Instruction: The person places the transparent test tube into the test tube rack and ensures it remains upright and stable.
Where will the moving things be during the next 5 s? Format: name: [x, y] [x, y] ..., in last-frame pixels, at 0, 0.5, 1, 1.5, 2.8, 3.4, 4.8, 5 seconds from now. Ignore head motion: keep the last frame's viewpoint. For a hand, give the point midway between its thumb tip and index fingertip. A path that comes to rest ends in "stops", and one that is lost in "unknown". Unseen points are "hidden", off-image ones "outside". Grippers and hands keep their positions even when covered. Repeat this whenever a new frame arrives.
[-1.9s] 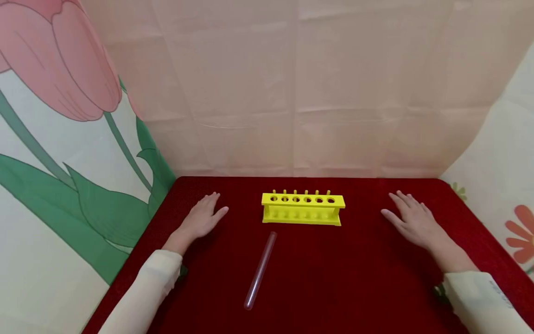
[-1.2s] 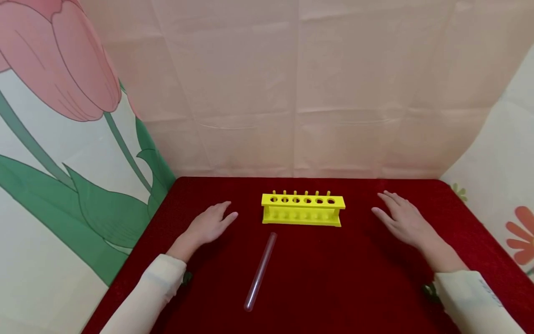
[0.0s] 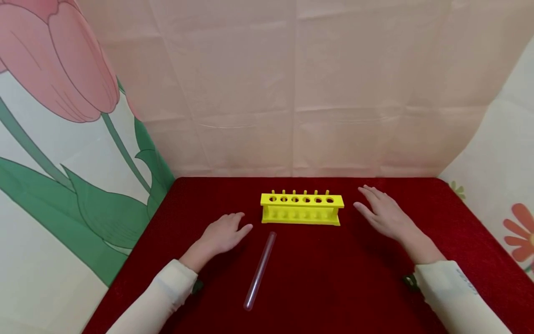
left hand: [256, 221] [261, 226] [266, 231] [270, 236] [275, 254] stops
right hand: [368, 197] [362, 197] [358, 197] [354, 196] [344, 197] [344, 198] unknown

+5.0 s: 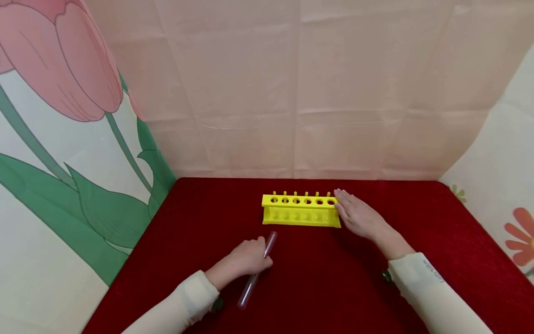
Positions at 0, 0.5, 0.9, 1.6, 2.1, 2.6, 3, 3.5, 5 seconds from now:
transparent test tube: [259, 270] [257, 263] [260, 259] [265, 248] [268, 241] [272, 234] [276, 229] [282, 224] [300, 216]
left hand: [275, 258] [276, 252] [278, 248] [282, 238] [284, 232] [287, 225] [291, 221] [297, 215] [313, 204]

